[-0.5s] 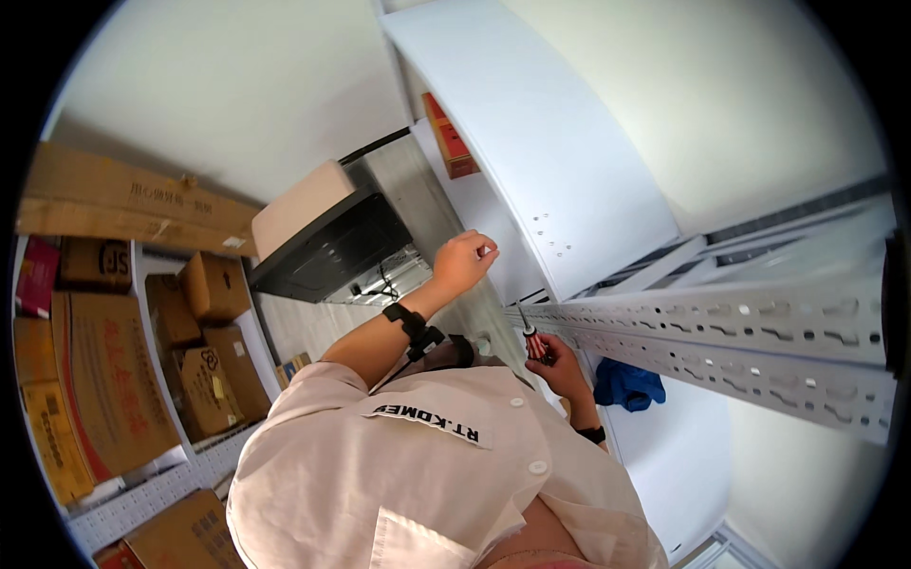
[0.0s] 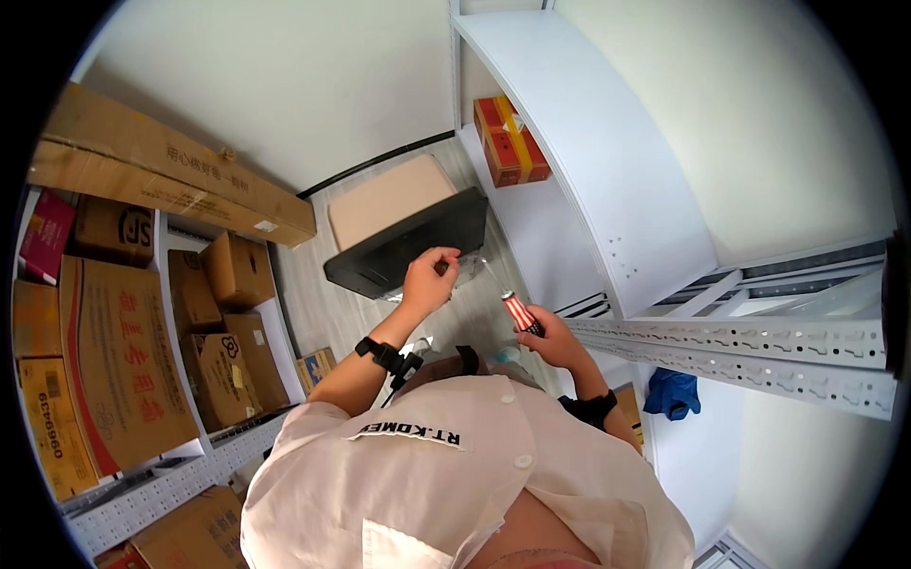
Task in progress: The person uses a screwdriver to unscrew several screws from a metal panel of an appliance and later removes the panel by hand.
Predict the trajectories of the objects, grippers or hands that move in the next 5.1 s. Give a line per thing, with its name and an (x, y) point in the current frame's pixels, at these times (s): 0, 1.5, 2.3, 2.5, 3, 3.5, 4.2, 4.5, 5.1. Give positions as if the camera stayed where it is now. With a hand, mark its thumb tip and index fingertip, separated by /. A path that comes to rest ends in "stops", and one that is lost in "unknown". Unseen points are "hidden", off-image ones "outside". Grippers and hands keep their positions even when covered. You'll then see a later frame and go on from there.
red and white striped screwdriver: (520, 313) (440, 285) (440, 283) (437, 282) (431, 284) stops
left hand: (455, 266)/(457, 255) (426, 255)/(428, 244) (427, 248)/(430, 242) (425, 248)/(429, 240) (419, 250)/(424, 252) (425, 253)/(424, 246) (424, 255)/(419, 236) stops
right hand: (520, 336)/(519, 322) (442, 304)/(435, 297) (429, 315)/(446, 287) (429, 309)/(436, 293) (427, 318)/(432, 298) (421, 325)/(439, 295) (417, 323)/(431, 296) (420, 321)/(430, 298) (424, 320)/(428, 309)

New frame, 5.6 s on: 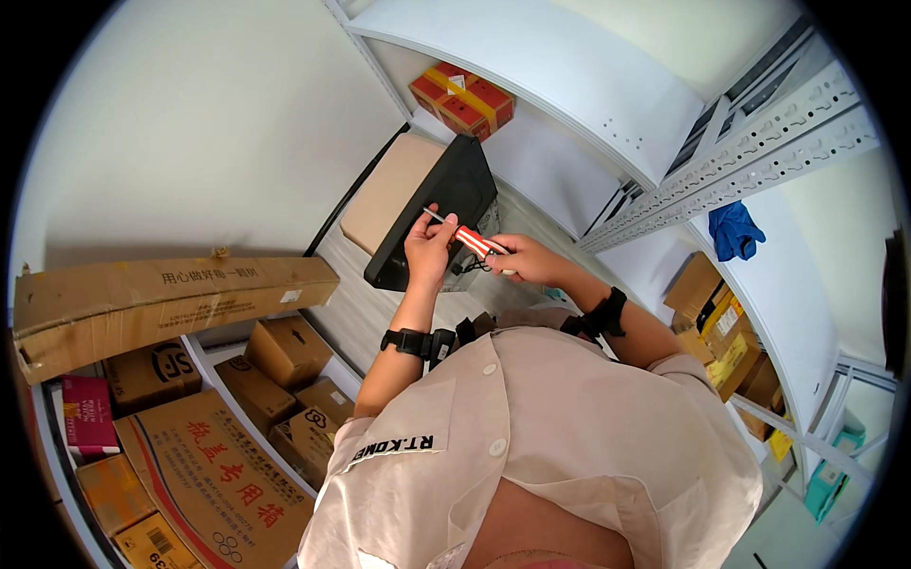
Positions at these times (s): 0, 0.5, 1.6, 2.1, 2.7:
left hand: (453, 216)/(438, 207) (442, 212)/(445, 219) (446, 216)/(456, 222) stops
right hand: (487, 263)/(484, 261) (484, 249)/(480, 253) (491, 256)/(485, 247) (489, 256)/(487, 251) (491, 265)/(491, 237)

